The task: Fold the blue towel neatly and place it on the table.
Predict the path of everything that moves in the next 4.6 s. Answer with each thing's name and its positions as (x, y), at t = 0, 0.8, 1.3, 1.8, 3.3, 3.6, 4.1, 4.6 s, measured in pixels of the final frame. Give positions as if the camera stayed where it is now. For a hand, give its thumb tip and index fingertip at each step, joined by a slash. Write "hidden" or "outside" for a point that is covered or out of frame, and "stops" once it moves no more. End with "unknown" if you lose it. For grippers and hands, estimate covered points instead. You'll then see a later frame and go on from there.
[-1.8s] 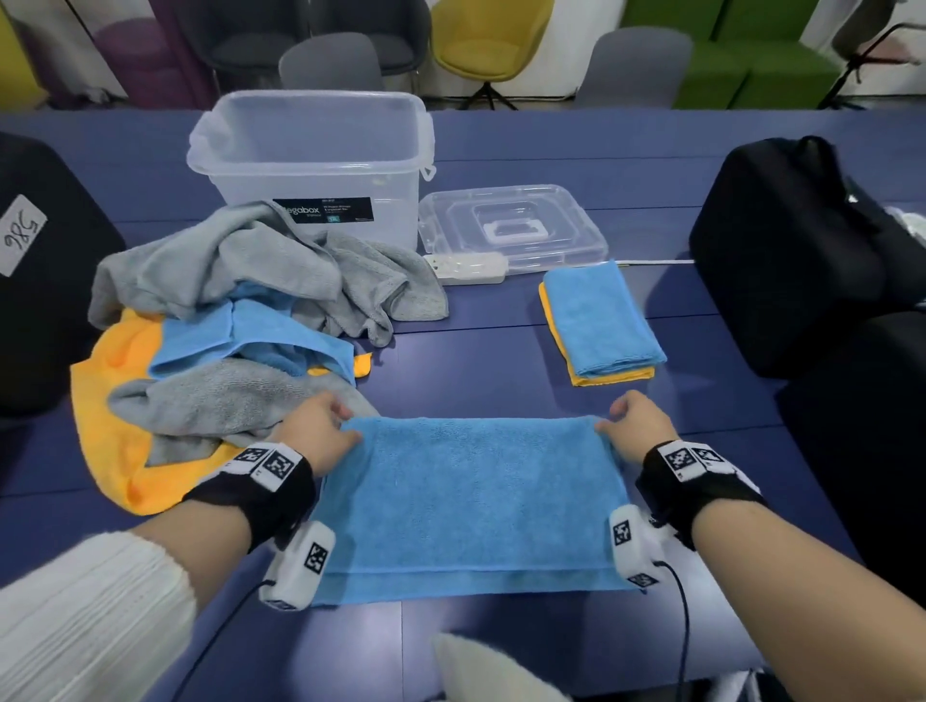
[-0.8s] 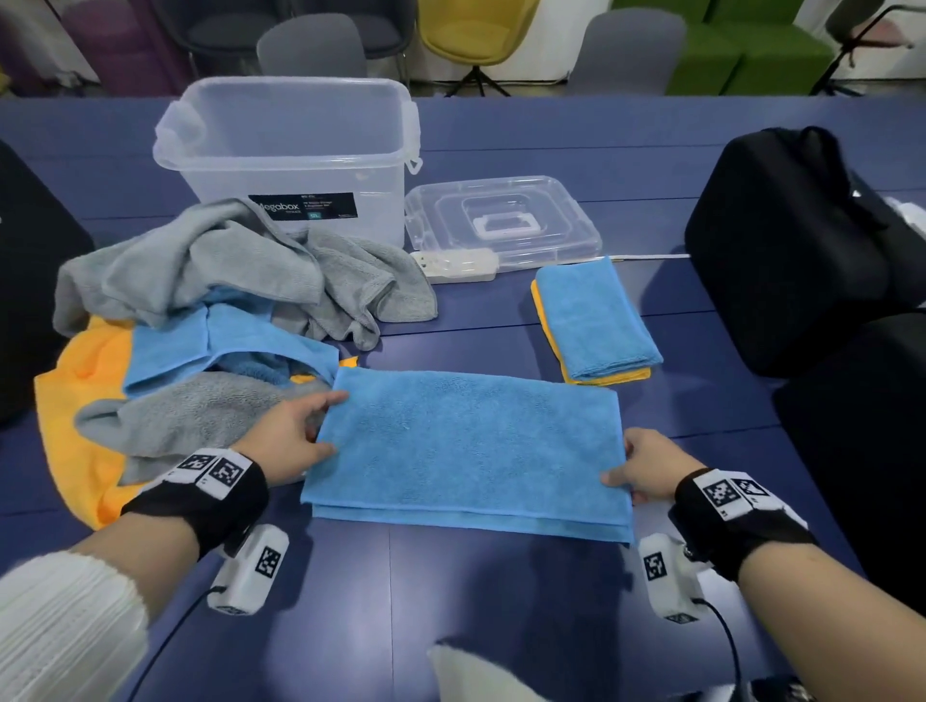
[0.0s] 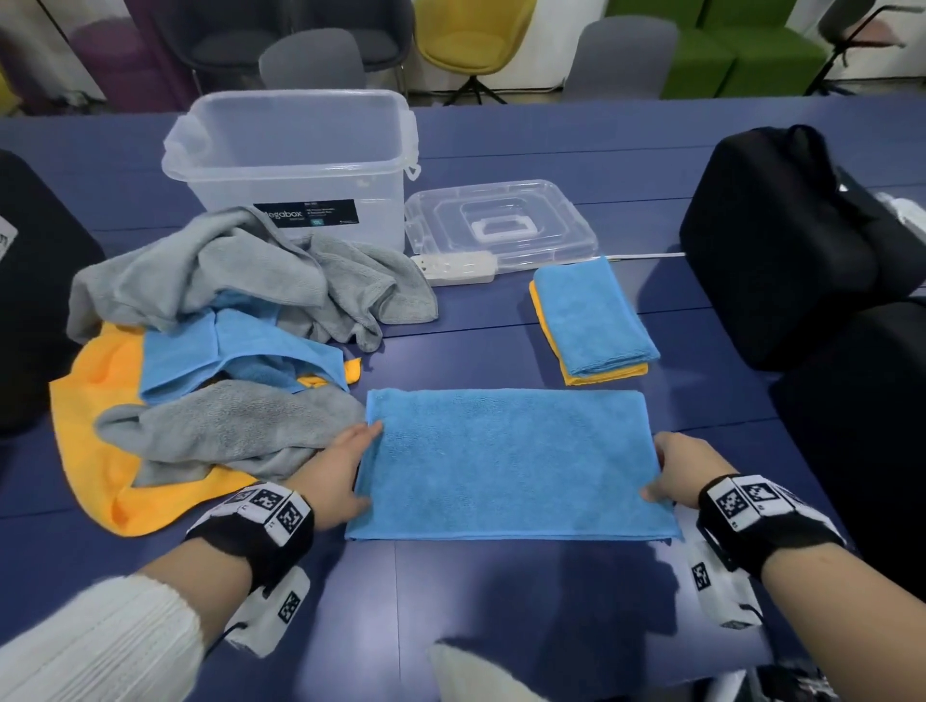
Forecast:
blue towel: (511, 465) (504, 462) (519, 462) (529, 465) (490, 479) (470, 484) (450, 477) (452, 481)
gray towel with white tag: (229, 428) (229, 428) (229, 428) (160, 414) (183, 457) stops
left hand: (372, 499)/(378, 415) (472, 456)/(469, 384) (462, 469)/(415, 389) (267, 431)/(270, 427) (470, 534)/(484, 437) (500, 463)/(480, 429) (446, 463)/(440, 439) (464, 466)/(443, 443)
right hand: (648, 496)/(646, 468) (540, 428)/(547, 387) (587, 483)/(633, 396) (599, 484)/(644, 395) (573, 468)/(600, 463) (513, 464)/(534, 426) (475, 471)/(475, 429) (497, 488)/(502, 408)

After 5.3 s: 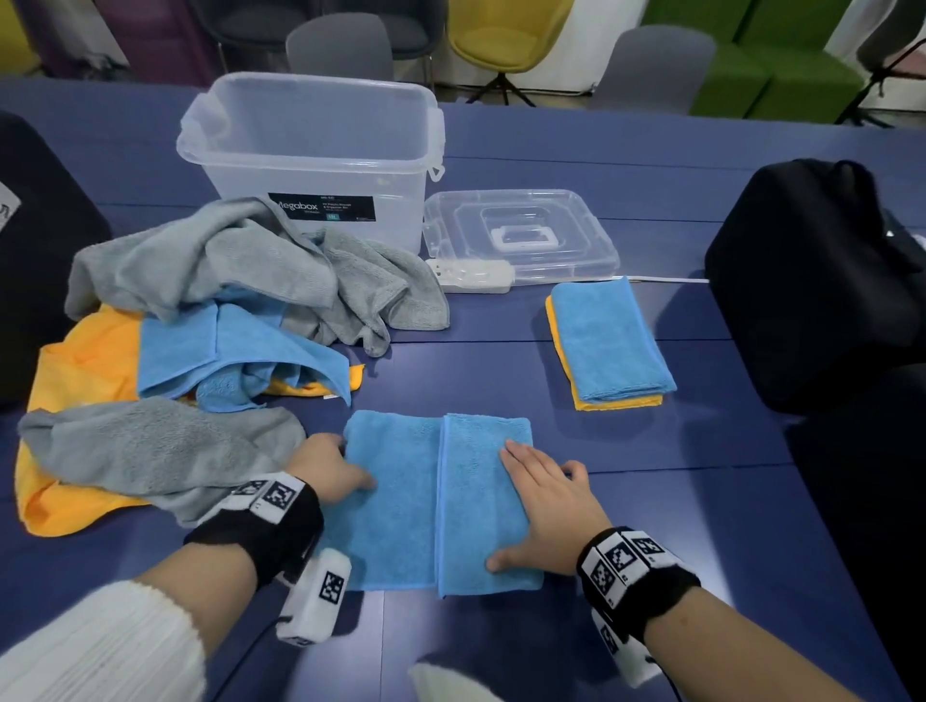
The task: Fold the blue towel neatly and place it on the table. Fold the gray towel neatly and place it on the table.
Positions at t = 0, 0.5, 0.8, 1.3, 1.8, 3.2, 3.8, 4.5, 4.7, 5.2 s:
blue towel: (437, 502) (489, 504) (492, 506) (480, 497) (515, 351) (538, 349) stops
gray towel: (373, 290) (373, 290) (373, 290) (373, 290) (373, 290) (373, 290) (343, 243) (441, 142) (477, 254) (503, 362)
left hand: (374, 481)/(358, 467) (506, 476)/(474, 426) (532, 482)/(491, 414) (458, 478)/(437, 460) (516, 348)/(464, 314) (383, 370)/(391, 347) (325, 255)/(317, 238) (175, 55)/(159, 74) (176, 134)/(157, 140) (233, 151)/(220, 163)
right hand: (483, 560)/(503, 441) (481, 550)/(504, 434) (546, 490)/(534, 456) (507, 484)/(536, 479) (578, 336)/(587, 321) (419, 359)/(407, 348) (348, 248)/(349, 237) outside (767, 74)/(740, 25) (792, 217)/(817, 221)

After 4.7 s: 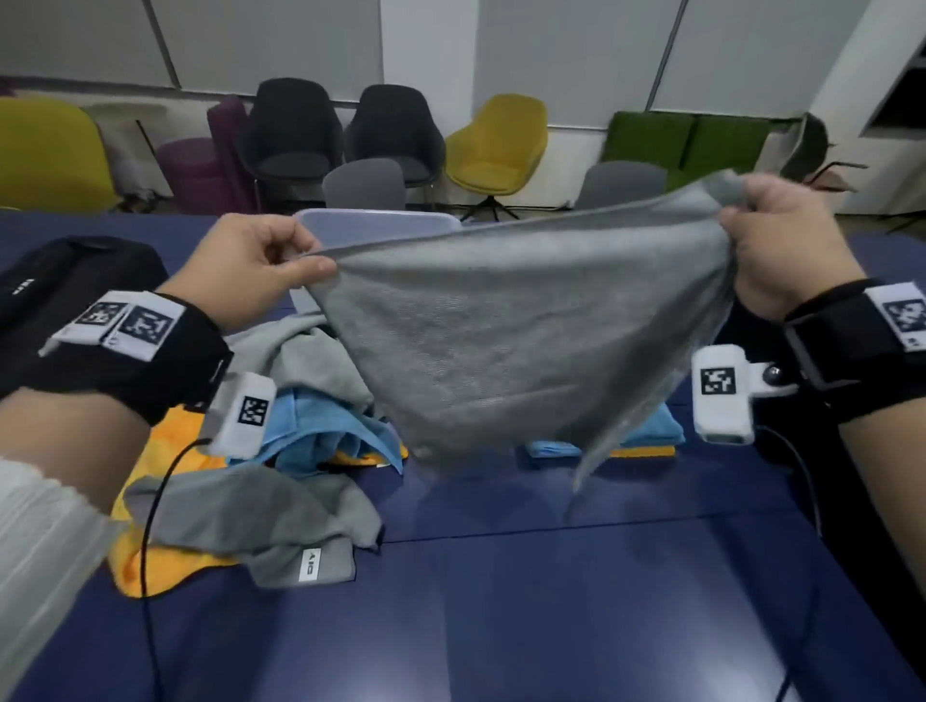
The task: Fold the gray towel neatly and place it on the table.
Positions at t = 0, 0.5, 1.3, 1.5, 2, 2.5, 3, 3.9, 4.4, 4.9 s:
gray towel: (521, 333) (545, 417) (531, 481) (525, 516) (522, 524) (537, 458) (532, 419) (526, 400) (528, 401) (551, 512)
left hand: (338, 260)/(323, 264) (371, 269)/(370, 276) (396, 367)/(392, 359) (375, 476)/(382, 472) (395, 595)/(407, 570) (397, 417)/(398, 412) (408, 379)/(405, 380) (383, 342)/(388, 341) (382, 344)/(376, 338) (388, 442)/(386, 431)
right hand: (708, 217)/(688, 195) (743, 299)/(759, 300) (704, 367)/(722, 364) (684, 481)/(695, 482) (650, 611)/(645, 586) (697, 434)/(700, 425) (676, 408)/(684, 407) (695, 380)/(709, 384) (701, 373)/(698, 360) (736, 445)/(738, 438)

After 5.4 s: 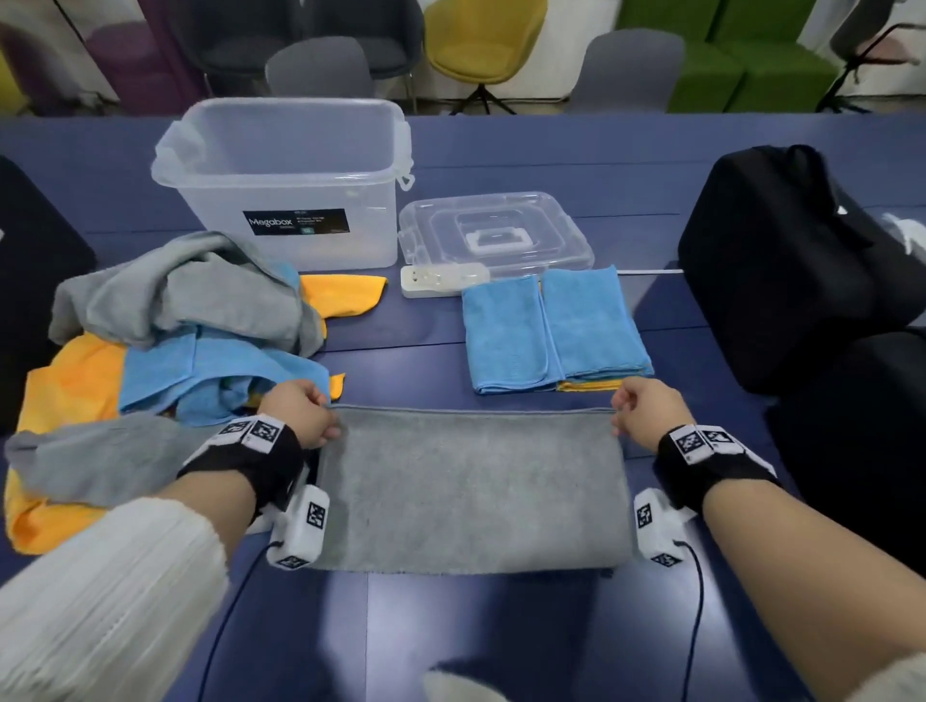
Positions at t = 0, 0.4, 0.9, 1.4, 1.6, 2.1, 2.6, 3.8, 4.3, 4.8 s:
gray towel: (473, 489) (474, 491) (453, 491) (445, 486) (446, 489) (433, 491) (431, 487) (476, 486) (477, 481) (520, 328)
left hand: (328, 417)/(324, 408) (424, 487)/(418, 437) (475, 467)/(473, 440) (445, 453)/(437, 464) (447, 457)/(440, 462) (401, 468)/(371, 438) (389, 455)/(366, 430) (485, 461)/(506, 440) (463, 464)/(456, 452) (496, 336)/(504, 300)
right hand: (630, 417)/(619, 414) (583, 482)/(621, 472) (501, 472)/(516, 443) (453, 488)/(447, 472) (495, 461)/(491, 436) (495, 527)/(499, 418) (494, 528)/(501, 417) (508, 455)/(531, 457) (502, 475)/(527, 466) (558, 307)/(574, 295)

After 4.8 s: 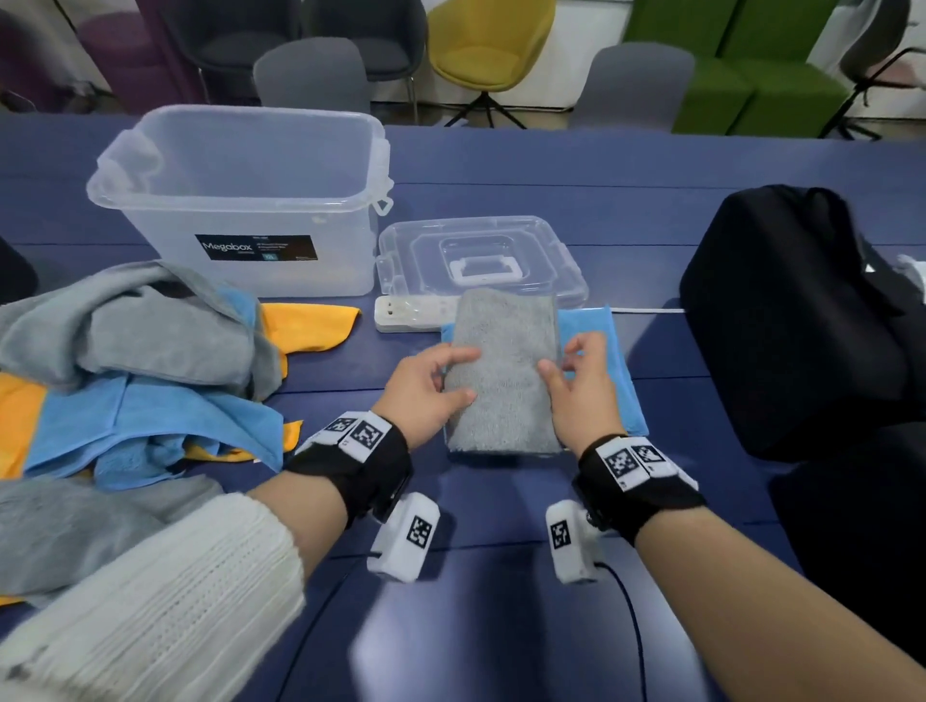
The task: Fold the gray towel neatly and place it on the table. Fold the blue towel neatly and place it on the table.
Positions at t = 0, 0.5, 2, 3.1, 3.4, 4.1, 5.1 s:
gray towel: (503, 371) (485, 372) (474, 388) stops
blue towel: (145, 430) (145, 430) (180, 417) (250, 299) (343, 379) (428, 562) (444, 636)
left hand: (470, 394)/(481, 353) (465, 405)/(453, 349) (157, 434)/(176, 411) outside outside (95, 481)/(57, 519) (273, 537)/(269, 548)
right hand: (543, 362)/(561, 350) (513, 382)/(507, 353) (236, 472)/(230, 447) (670, 162)/(636, 190) outside (749, 513)/(764, 500) (608, 537)/(610, 552)

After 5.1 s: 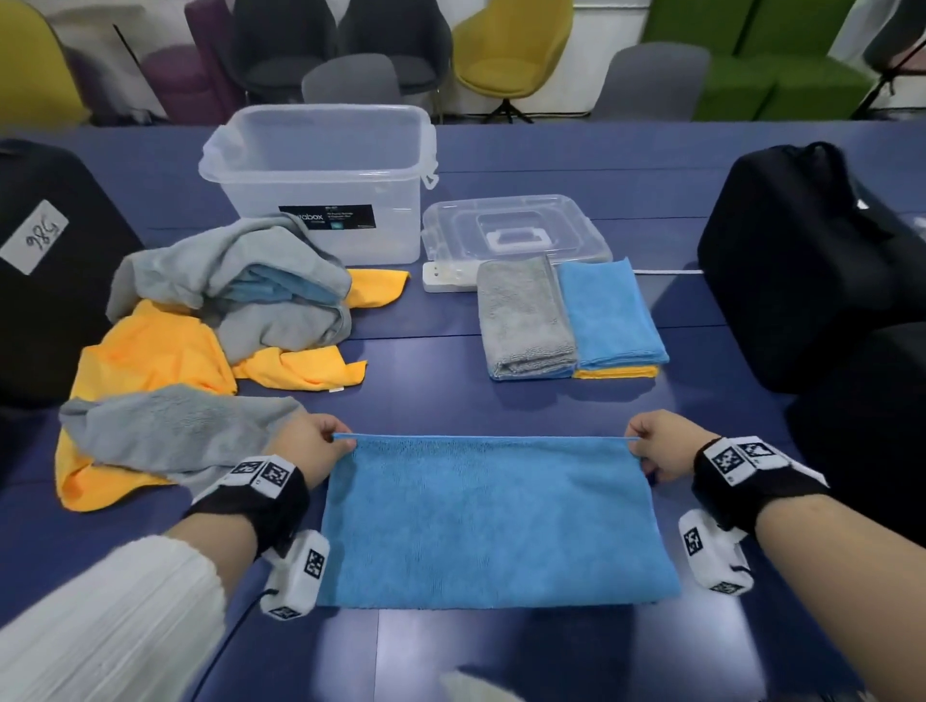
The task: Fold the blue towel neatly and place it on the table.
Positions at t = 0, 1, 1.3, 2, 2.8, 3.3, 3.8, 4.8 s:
blue towel: (495, 521) (501, 421) (493, 377) (488, 354) (506, 466) (499, 480) (509, 475) (468, 469)
left hand: (350, 444)/(348, 450) (342, 374)/(350, 380) (325, 342)/(315, 339) (313, 323)/(305, 313) (308, 404)/(300, 385) (367, 413)/(357, 408) (436, 436)/(433, 420) (487, 464)/(483, 454)
right hand: (635, 446)/(637, 454) (680, 381)/(670, 376) (689, 347)/(686, 336) (678, 317)/(686, 309) (692, 387)/(702, 380) (639, 412)/(639, 414) (616, 469)/(657, 458) (477, 499)/(490, 450)

